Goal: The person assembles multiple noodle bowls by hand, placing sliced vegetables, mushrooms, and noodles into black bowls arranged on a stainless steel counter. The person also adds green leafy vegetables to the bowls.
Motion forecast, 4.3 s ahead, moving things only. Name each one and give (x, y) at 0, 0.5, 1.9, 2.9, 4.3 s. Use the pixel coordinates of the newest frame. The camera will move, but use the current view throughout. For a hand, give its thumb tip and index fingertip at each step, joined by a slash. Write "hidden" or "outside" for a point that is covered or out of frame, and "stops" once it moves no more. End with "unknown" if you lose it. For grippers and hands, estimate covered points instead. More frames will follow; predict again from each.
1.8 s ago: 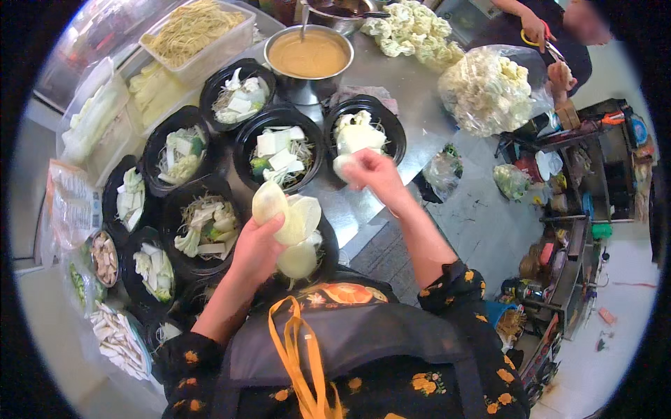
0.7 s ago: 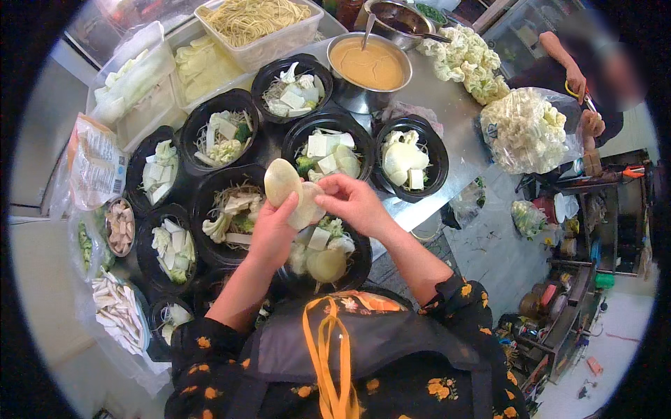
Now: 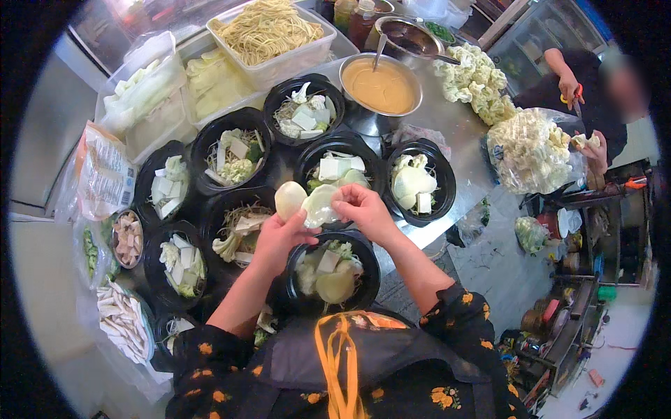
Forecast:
small stack of potato slices: (291, 200) (262, 191) (310, 111) (302, 110) (302, 110)
round potato slice: (323, 204) (345, 168) (337, 190) stops
left hand: (301, 210)/(309, 209) (265, 198)/(270, 195) (307, 121)/(316, 110) (219, 92)/(213, 95) (221, 117)/(239, 99)
right hand: (334, 203)/(332, 199) (356, 169)/(353, 164) (451, 211)/(448, 204) stops

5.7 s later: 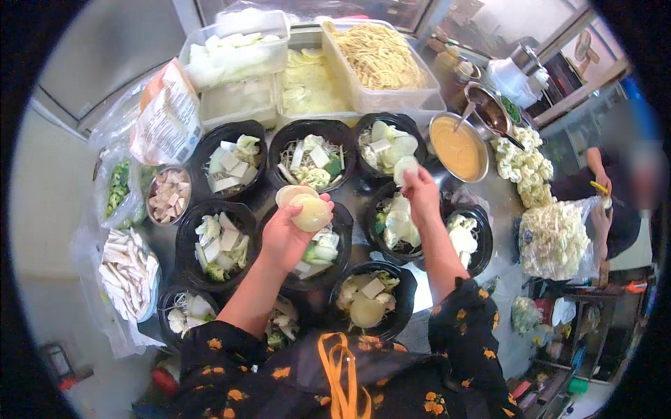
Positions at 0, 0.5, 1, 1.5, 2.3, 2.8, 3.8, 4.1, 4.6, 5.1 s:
handful of potato slices: (305, 207) (297, 181) (265, 171) (286, 169) (296, 240) hidden hidden hidden hidden hidden
large stack of potato slices: hidden hidden hidden hidden hidden (307, 87) (315, 95) (319, 74) (304, 83) (248, 298)
round potato slice: (406, 171) (397, 134) (397, 134) (397, 134) (397, 134) hidden hidden hidden hidden hidden
round potato slice: hidden (333, 191) (327, 156) (329, 158) (329, 158) (329, 158) (329, 158) (329, 158) (329, 158) hidden
left hand: (299, 205)/(309, 186) (300, 179)/(294, 158) (263, 171)/(265, 162) (270, 160)/(282, 160) (297, 248)/(293, 221) (249, 329)/(240, 318) (249, 335)/(240, 324) (248, 334)/(240, 324) (245, 332)/(236, 323) (195, 293)/(222, 269)
right hand: (405, 172)/(403, 164) (331, 191)/(328, 183) (331, 165)/(338, 151) (310, 175)/(305, 169) (322, 212)/(317, 207) (310, 103)/(323, 91) (314, 111)/(318, 107) (318, 68)/(321, 58) (315, 81)/(317, 66) (263, 298)/(252, 270)

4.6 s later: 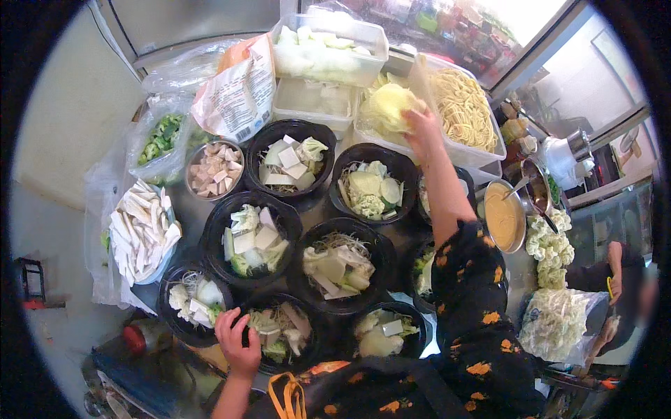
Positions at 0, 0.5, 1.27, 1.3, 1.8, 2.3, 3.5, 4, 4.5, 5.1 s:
large stack of potato slices: (391, 108) (274, 301) (263, 328) (262, 328) (271, 328) (266, 326) (266, 333) (251, 334) (244, 331) (216, 330)
round potato slice: hidden hidden hidden hidden (298, 279) (346, 249) (335, 254) stops
left hand: (251, 330)/(246, 319) (218, 277)/(254, 262) (239, 318)/(253, 291) (240, 318)/(253, 292) (261, 328)/(279, 302) (253, 325)/(273, 302) (256, 338)/(261, 297) (249, 335)/(245, 300) (239, 334)/(233, 297) (205, 333)/(202, 299)
right hand: (404, 110)/(408, 96) (292, 307)/(289, 275) (270, 332)/(276, 300) (271, 332)/(276, 300) (316, 282)/(319, 273) (359, 250)/(364, 237) (336, 290)/(332, 278) (273, 332)/(278, 314) (264, 333)/(272, 311) (313, 292)/(323, 281)

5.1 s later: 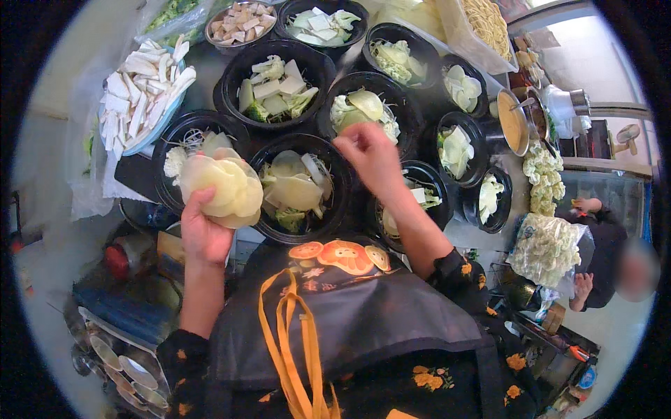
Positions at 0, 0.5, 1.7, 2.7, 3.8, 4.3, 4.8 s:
large stack of potato slices: (222, 189) (227, 185) (222, 177) (226, 185) (216, 184) (224, 183) (247, 196)
rectangular white vegetable slice: (297, 193) (297, 193) (295, 192) (306, 182) (306, 166) (313, 207) (308, 202)
left hand: (210, 189)/(206, 154) (218, 187)/(211, 151) (206, 175)/(205, 145) (209, 179)/(216, 157) (196, 181)/(210, 157) (201, 175)/(219, 156) (235, 192)/(247, 157)
right hand: (337, 144)/(348, 135) (360, 122)/(374, 116) (316, 193)/(308, 172) (328, 172)/(322, 155) (324, 155)/(321, 153) (320, 191)/(316, 188) (251, 181)/(236, 139)

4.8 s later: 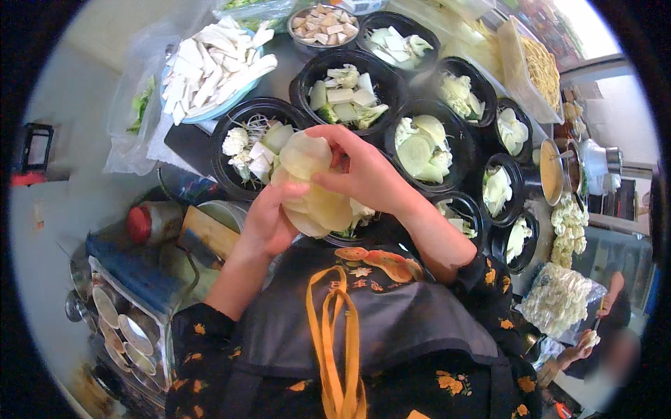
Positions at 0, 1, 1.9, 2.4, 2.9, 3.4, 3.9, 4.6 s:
large stack of potato slices: (311, 191) (264, 204) (209, 208) (276, 184) (315, 162) (333, 148) (323, 146) (320, 150)
rectangular white vegetable slice: (359, 210) (352, 199) stops
few thin potato slices: (306, 155) (256, 140) (265, 147) (255, 144) stops
round potato slice: hidden hidden hidden (288, 158) (337, 138) (347, 143) (343, 80) (343, 80)
left hand: (303, 184)/(316, 155) (259, 201)/(252, 172) (205, 206)/(193, 185) (269, 173)/(268, 147) (304, 142)/(316, 133) (325, 127)/(338, 121) (314, 146)/(309, 110) (310, 131)/(314, 113)
right hand: (318, 178)/(312, 135) (262, 141)/(249, 117) (269, 139)/(263, 127) (291, 154)/(290, 148) (344, 129)/(340, 127) (341, 150)/(345, 136) (357, 106)/(357, 90) (402, 59)/(401, 51)

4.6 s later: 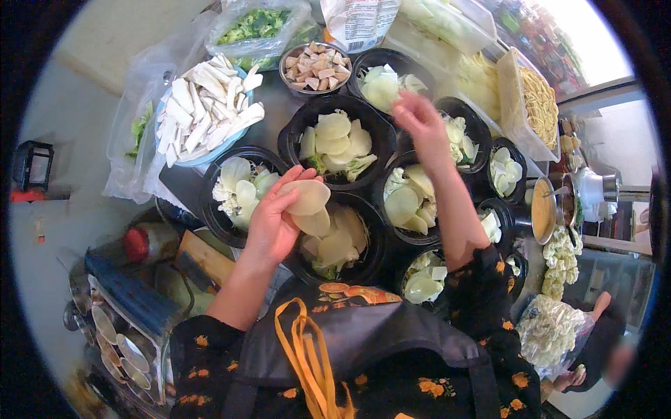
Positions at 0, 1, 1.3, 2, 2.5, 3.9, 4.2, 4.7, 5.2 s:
large stack of potato slices: (306, 205) (198, 247) (205, 241) (204, 232) (194, 192) (210, 166) (182, 186) (200, 189) (218, 187)
few thin potato slices: (245, 194) (248, 193) (264, 182) (258, 208) (257, 183) stops
pair of potato slices: hidden hidden hidden hidden (322, 175) (354, 153) (267, 193) (300, 185) (365, 169)
left hand: (295, 189)/(301, 166) (180, 243)/(173, 229) (183, 238)/(178, 223) (182, 228)/(177, 215) (180, 191)/(174, 177) (201, 182)/(201, 166) (176, 202)/(168, 184) (192, 204)/(185, 187) (208, 199)/(204, 182)
right hand: (392, 109)/(392, 97) (256, 186)/(253, 170) (275, 171)/(276, 166) (272, 204)/(275, 197) (334, 172)/(337, 173) (369, 150)/(367, 152) (274, 184)/(275, 185) (307, 183)/(301, 175) (376, 164)/(370, 156)

